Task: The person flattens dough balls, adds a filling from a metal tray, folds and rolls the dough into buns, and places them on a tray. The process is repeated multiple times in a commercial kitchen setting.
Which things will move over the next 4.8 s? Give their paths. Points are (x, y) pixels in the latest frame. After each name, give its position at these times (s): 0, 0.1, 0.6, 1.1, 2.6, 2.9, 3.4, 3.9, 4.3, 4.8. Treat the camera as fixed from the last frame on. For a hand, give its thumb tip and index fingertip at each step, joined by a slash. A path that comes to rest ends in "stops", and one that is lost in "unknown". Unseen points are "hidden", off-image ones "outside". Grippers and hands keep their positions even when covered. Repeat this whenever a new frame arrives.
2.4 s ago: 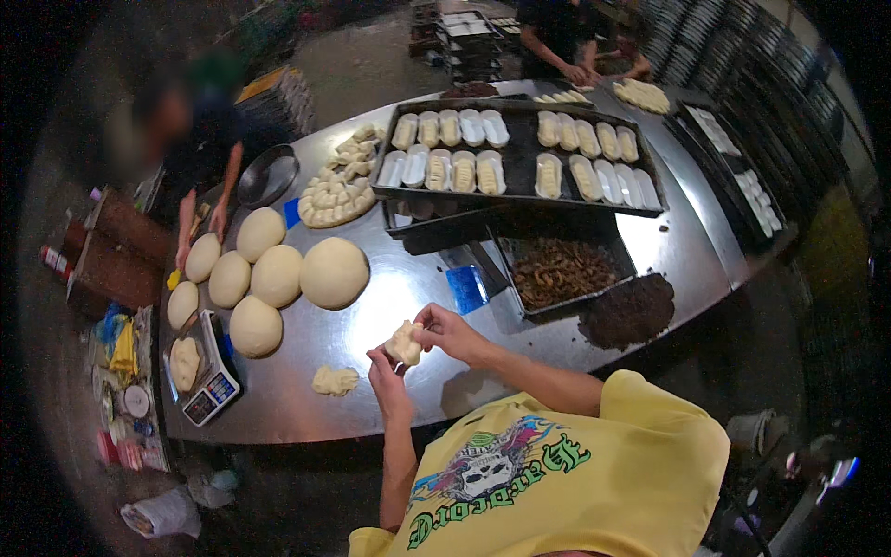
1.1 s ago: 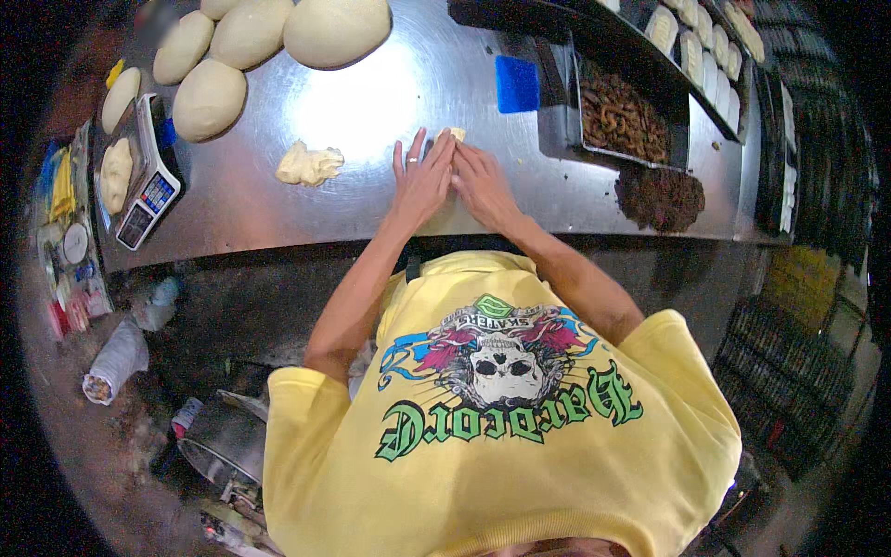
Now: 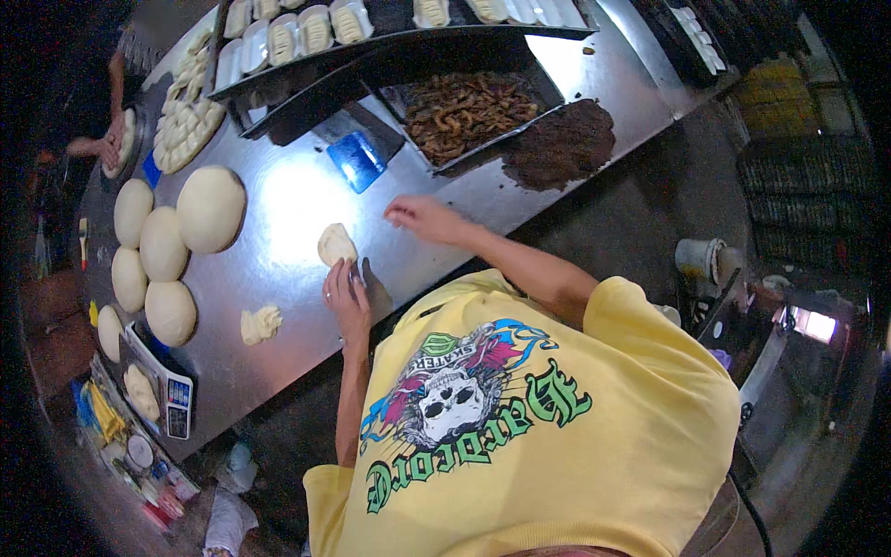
brown filling strip: hidden hidden hidden hidden hidden (431, 105) (337, 236) (345, 251) stops
left hand: (355, 278)/(348, 260) (357, 279)/(353, 264) (367, 264)/(365, 253) (366, 258)/(367, 249) (372, 284)/(373, 277) (365, 285)/(362, 276) (374, 290)/(350, 264) (342, 261)/(336, 251) stops
right hand: (395, 216)/(393, 211) (437, 172)/(437, 169) (456, 130)/(445, 117) (463, 96)/(468, 96) (470, 94)/(468, 81) (442, 110)/(433, 99) (354, 233)/(342, 226) (357, 250)/(349, 244) (386, 172)/(385, 163) (442, 124)/(444, 120)

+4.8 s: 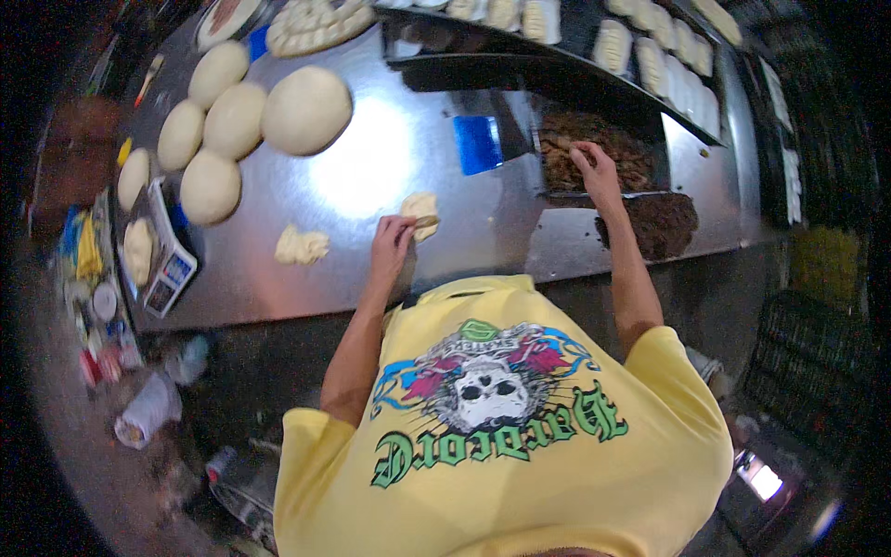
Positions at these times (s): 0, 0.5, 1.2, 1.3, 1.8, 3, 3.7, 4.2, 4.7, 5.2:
brown filling strip: (562, 143) (429, 215) (419, 214) (417, 216) hidden hidden hidden hidden hidden hidden
left hand: (412, 230)/(411, 218) (417, 230)/(417, 214) (409, 228)/(408, 212) (403, 226)/(403, 210) (431, 223)/(435, 213) (392, 217)/(396, 208) (393, 219)/(397, 209) (391, 220)/(396, 210) (399, 218)/(403, 209) (410, 218)/(408, 213)
right hand: (569, 153)/(570, 150) (433, 223)/(435, 210) (494, 207)/(496, 200) (564, 204)/(565, 201) (636, 221)/(649, 210) (675, 191)/(671, 186) (669, 191)/(669, 187) (663, 202)/(673, 190) (657, 204)/(665, 194) (671, 194)/(668, 191)

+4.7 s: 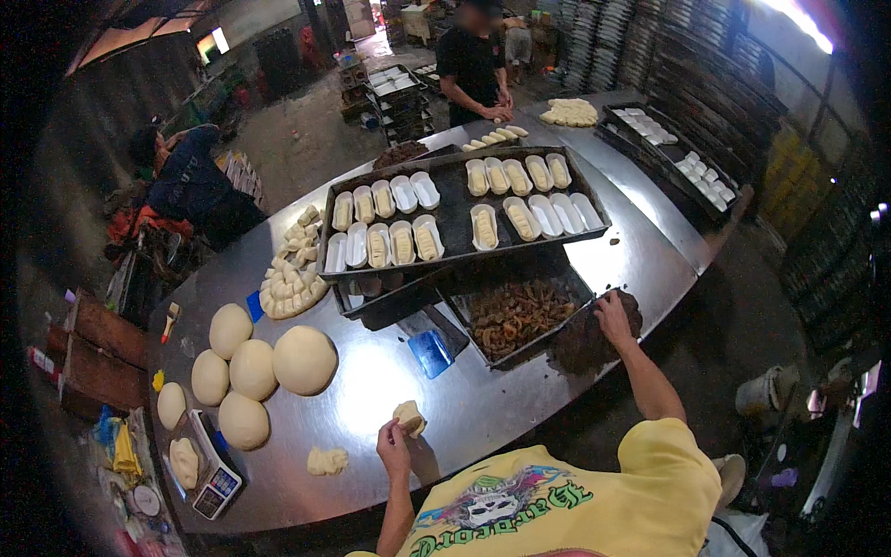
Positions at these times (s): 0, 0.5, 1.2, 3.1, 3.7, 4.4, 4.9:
pinch of dark brown filling: (603, 299) (609, 296) (412, 411) hidden hidden hidden hidden
left hand: (397, 425)/(398, 418) (405, 423)/(403, 420) (397, 430)/(393, 419) (429, 441)/(416, 425) (420, 427)/(410, 415) (415, 422)/(409, 418) (414, 413)/(405, 410)
right hand: (600, 313)/(601, 301) (603, 297)/(600, 297) (414, 420)/(407, 407) (430, 438)/(418, 425) (417, 428)/(403, 416) (422, 416)/(418, 411) (421, 410)/(426, 403)

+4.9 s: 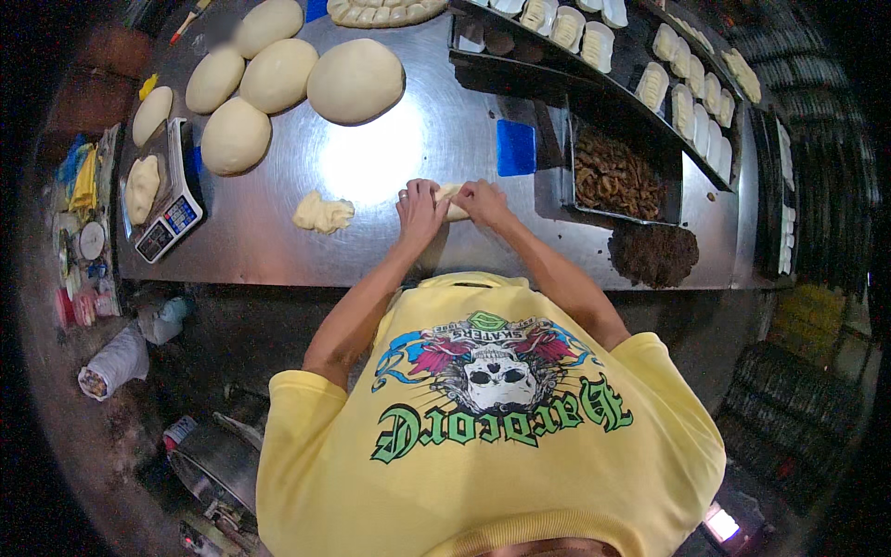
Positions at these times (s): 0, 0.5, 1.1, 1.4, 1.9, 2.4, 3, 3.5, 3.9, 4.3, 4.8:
pale dough piece: (451, 202) (455, 205) (450, 205) (451, 225) (449, 222) (449, 214) stops
left hand: (446, 199)/(437, 190) (451, 209)/(449, 193) (439, 193)/(440, 193) (434, 214)/(435, 205) (441, 205)/(405, 166) (430, 202)/(401, 168) (440, 197)/(403, 158) (424, 209)/(419, 188) (440, 212)/(431, 197) (433, 208)/(403, 170) (437, 198)/(407, 156)
right hand: (454, 200)/(461, 194) (458, 208)/(451, 186) (447, 194)/(450, 189) (447, 209)/(450, 201) (453, 204)/(466, 186) (469, 200)/(481, 180) (460, 194)/(477, 178) (464, 206)/(463, 193) (450, 213)/(457, 198) (462, 207)/(481, 192) (459, 191)/(471, 180)

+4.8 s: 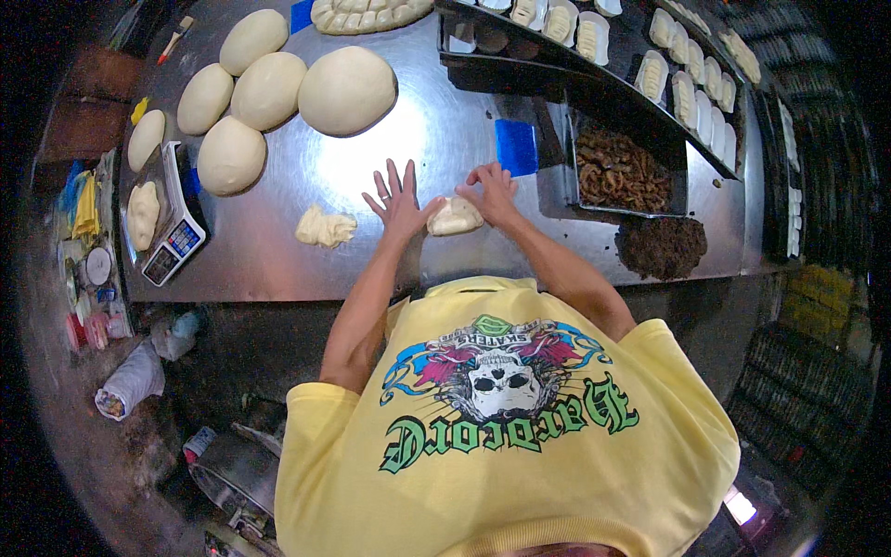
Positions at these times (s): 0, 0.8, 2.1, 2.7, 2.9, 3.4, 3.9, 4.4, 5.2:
pale dough piece: (454, 216) (452, 217) (451, 210) (450, 209) (448, 206) (448, 199) stops
blue plastic dough scraper: (517, 148) (517, 148) (517, 148) (517, 148) (517, 148) (517, 148) (507, 142) (471, 180) (418, 186)
left hand: (439, 204)/(406, 164) (447, 223)/(442, 211) (436, 191)/(411, 158) (437, 196)/(421, 178) (435, 201)/(422, 180) (433, 189)/(416, 179) (462, 206)/(460, 183) (444, 210)/(440, 169) (426, 204)/(411, 159)
right hand: (461, 195)/(472, 183) (455, 220)/(460, 208) (459, 188)/(474, 177) (451, 194)/(461, 188) (456, 196)/(459, 188) (454, 183)/(468, 181) (491, 147)/(535, 129) (476, 176)/(495, 152) (436, 191)/(449, 158)

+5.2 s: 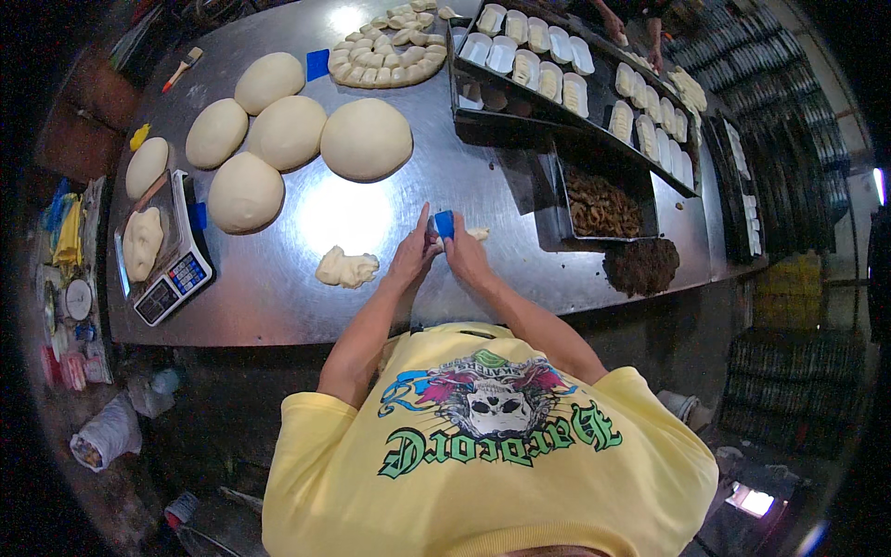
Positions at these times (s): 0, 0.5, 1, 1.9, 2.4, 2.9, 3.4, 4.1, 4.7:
pale dough piece: (461, 238) (452, 239) (459, 236) (521, 261) (691, 147) (648, 155) (658, 145) stops
blue plastic dough scraper: (444, 224) (466, 226) (521, 206) stops
pale dough piece: (359, 269) (359, 269) (359, 269) (359, 269) (359, 269) (359, 269) (359, 269) (341, 280) (467, 269)
left hand: (438, 248)/(425, 205) (438, 249)/(435, 229) (418, 258)/(416, 245) (415, 278)/(412, 273) (401, 283)/(395, 282) (403, 277)/(396, 278) (412, 275)/(406, 266) (333, 272)/(328, 261) (332, 269)/(322, 252)
right hand: (450, 234)/(460, 205) (470, 225)/(484, 199) (513, 200)/(537, 180) (528, 266)/(514, 265) (694, 157)/(690, 147) (657, 155)/(654, 146) (624, 178)/(619, 173) (358, 276)/(359, 257) (443, 271)/(445, 265)

